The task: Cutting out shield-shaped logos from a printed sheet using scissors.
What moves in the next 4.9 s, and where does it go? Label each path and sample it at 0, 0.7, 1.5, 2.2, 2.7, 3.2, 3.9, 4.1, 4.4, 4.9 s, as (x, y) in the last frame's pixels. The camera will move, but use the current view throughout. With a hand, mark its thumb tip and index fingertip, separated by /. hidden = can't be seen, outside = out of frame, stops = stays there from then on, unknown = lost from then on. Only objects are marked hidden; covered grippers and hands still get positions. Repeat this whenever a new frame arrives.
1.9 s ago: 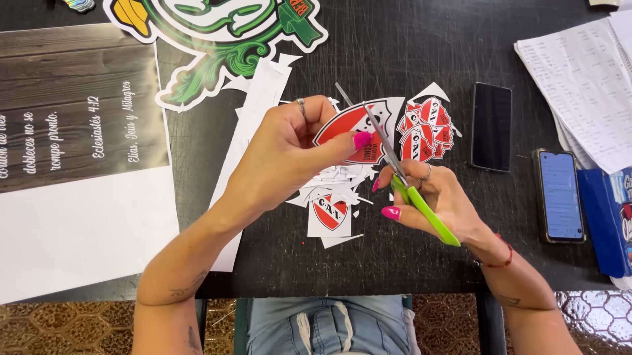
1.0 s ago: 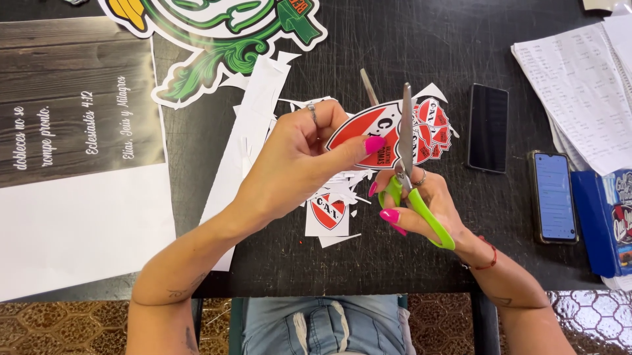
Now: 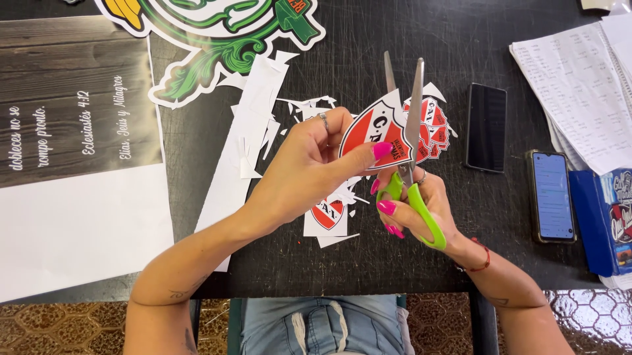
trimmed red shield logo: (378, 136) (365, 116) (370, 132) (380, 139) (386, 141) (390, 145) (398, 152) (396, 146) (372, 137) (363, 144)
left hand: (383, 151)/(370, 155) (366, 111)/(348, 121) (373, 131)/(352, 137) (381, 137)/(362, 146) (385, 144)/(364, 155) (391, 151)/(369, 162) (402, 163)/(399, 172) (392, 154)/(393, 153) (376, 137)/(352, 142) (364, 150)/(337, 151)
right hand: (381, 203)/(381, 190) (374, 200)/(375, 189) (376, 201)/(373, 175) (373, 205)/(372, 183) (377, 203)/(376, 188) (379, 199)/(376, 188) (374, 197)/(382, 210) (377, 196)/(385, 205) (377, 201)/(376, 183) (377, 203)/(374, 182)

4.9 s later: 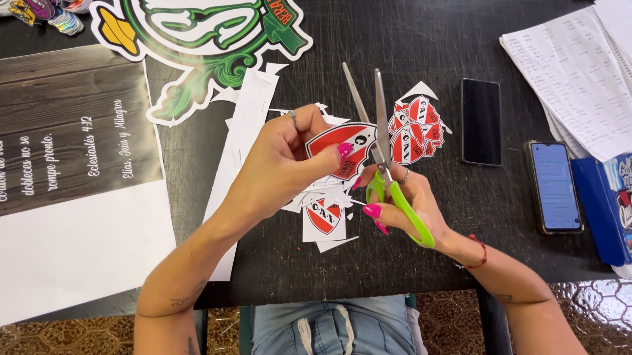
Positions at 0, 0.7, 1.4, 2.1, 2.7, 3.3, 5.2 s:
green-handled scissors: (384, 172) (385, 174) (389, 174) (393, 173) (390, 181) (393, 144) hidden
trimmed red shield logo: (341, 150) (338, 151) (351, 155) (360, 160) (363, 158) (357, 167) (410, 152)
white sheet printed with red shield logo: (323, 202) (323, 202) (323, 202) (323, 202) (323, 202) (323, 202) (305, 137)
left hand: (343, 155)/(316, 158) (342, 158)/(312, 156) (357, 160)/(326, 163) (363, 165)/(344, 169) (366, 160)/(364, 165) (346, 186)/(335, 193) (291, 135)/(283, 142)
right hand: (366, 205)/(363, 185) (366, 207)/(365, 192) (368, 207)/(366, 191) (366, 203)/(366, 187) (365, 197)/(370, 200) (361, 161)/(372, 138) unknown

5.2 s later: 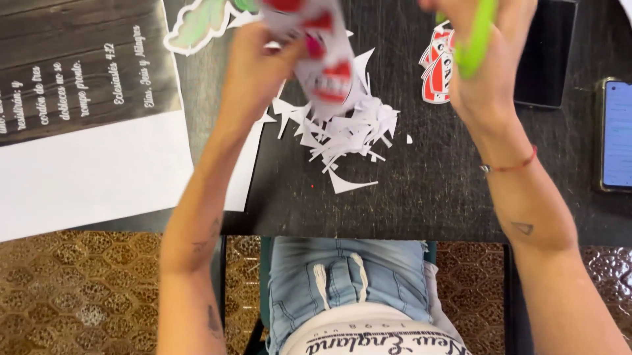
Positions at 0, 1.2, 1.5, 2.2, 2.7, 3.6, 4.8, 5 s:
green-handled scissors: hidden (358, 136) (362, 131) (355, 132) (340, 130) (348, 132) (394, 69) (397, 45)
white sheet printed with red shield logo: (316, 44) (308, 74) (324, 74) (280, 85) (313, 63) (287, 96) outside outside
left hand: (305, 52)/(296, 60) (322, 92)/(319, 91) (267, 100)/(272, 95) (254, 91)/(254, 89) (293, 97)/(289, 86) (300, 106)/(299, 94) (336, 1)/outside outside

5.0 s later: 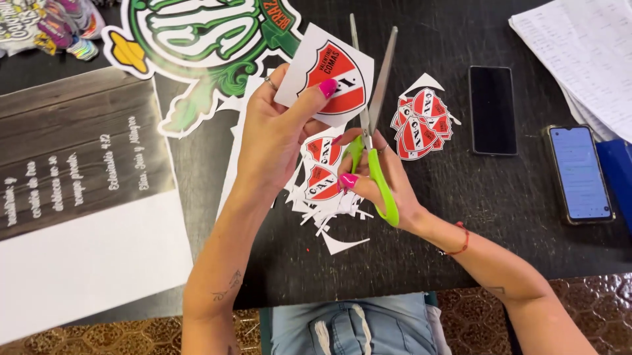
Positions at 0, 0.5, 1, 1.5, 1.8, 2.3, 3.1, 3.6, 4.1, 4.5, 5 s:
green-handled scissors: (367, 136) (378, 131) (383, 135) (383, 143) (379, 148) (376, 147) (378, 149) (384, 143) (381, 141) (379, 146) (379, 148)
white sheet printed with red shield logo: (328, 77) (337, 70) (341, 80) (335, 83) (324, 88) (316, 85) (308, 85) (329, 99) (326, 107) (318, 110) (312, 115)
left hand: (329, 91)/(325, 72) (338, 81)/(334, 70) (341, 91)/(337, 82) (334, 101)/(331, 86) (327, 106)/(322, 91) (317, 100)/(314, 91) (309, 95)/(305, 82) (332, 108)/(315, 114) (333, 122)/(317, 123) (325, 122)/(309, 126) (320, 124)/(302, 125)
right hand: (341, 179)/(341, 147) (347, 166)/(349, 137) (355, 169)/(353, 156) (357, 178)/(355, 160) (354, 183)/(354, 166) (354, 181)/(354, 167) (359, 177)/(360, 167) (363, 180)/(371, 171) (371, 186)/(361, 167) (371, 188)/(362, 172) (374, 191)/(365, 174)

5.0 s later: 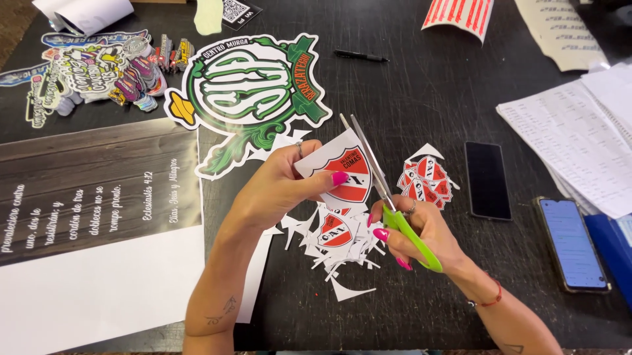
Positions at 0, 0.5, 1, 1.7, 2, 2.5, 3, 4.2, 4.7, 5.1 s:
green-handled scissors: (388, 202) (388, 201) (393, 202) (398, 244) (389, 223) (383, 212) (388, 203) (390, 204) (381, 210) (380, 210)
white sheet printed with red shield logo: (341, 172) (331, 176) (341, 164) (362, 185) (356, 180) (352, 172) (358, 155) (361, 148) (353, 159) (351, 159)
left hand: (347, 179)/(332, 178) (338, 182)/(323, 183) (339, 171)/(327, 170) (363, 194)/(357, 184) (358, 192)/(353, 181) (353, 181)/(348, 173) (360, 165)/(355, 156) (355, 154)/(352, 157) (351, 161)/(342, 168) (351, 162)/(344, 168)
right hand: (383, 238)/(375, 223) (382, 237)/(375, 223) (381, 233)/(377, 220) (381, 274)/(374, 253) (380, 256)/(372, 233) (378, 247)/(367, 224) (379, 235)/(371, 217) (375, 229)/(369, 219) (374, 240)/(365, 221) (374, 243)/(365, 224)

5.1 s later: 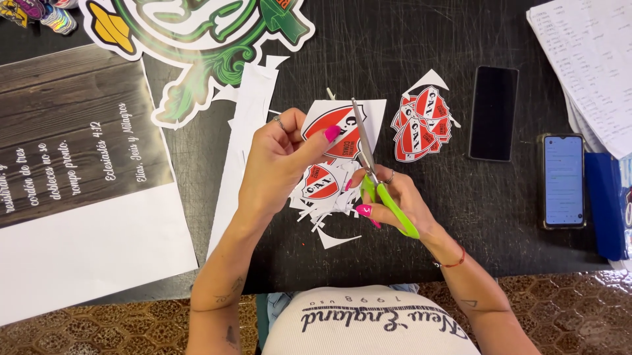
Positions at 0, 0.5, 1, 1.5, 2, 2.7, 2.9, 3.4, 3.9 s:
green-handled scissors: (370, 172) (368, 172) (370, 176) (376, 178) (381, 173) (383, 170) (383, 169) (373, 173) (374, 175)
white sheet printed with red shield logo: (337, 130) (334, 134) (337, 135) (347, 138) (356, 134) (362, 132) (363, 133) (345, 135) (346, 138)
left hand: (337, 136)/(328, 141) (337, 137)/(325, 144) (342, 137)/(329, 146) (349, 142)/(337, 149) (356, 145)/(348, 148) (365, 148)/(362, 137) (368, 146)/(365, 141) (340, 140)/(332, 144) (341, 140)/(335, 144)
right hand: (362, 210)/(354, 186) (361, 212)/(354, 187) (359, 214)/(351, 193) (358, 210)/(348, 187) (362, 205)/(355, 188) (360, 197)/(356, 184) (358, 194)/(355, 184) (357, 209)/(351, 185) (357, 208)/(350, 186)

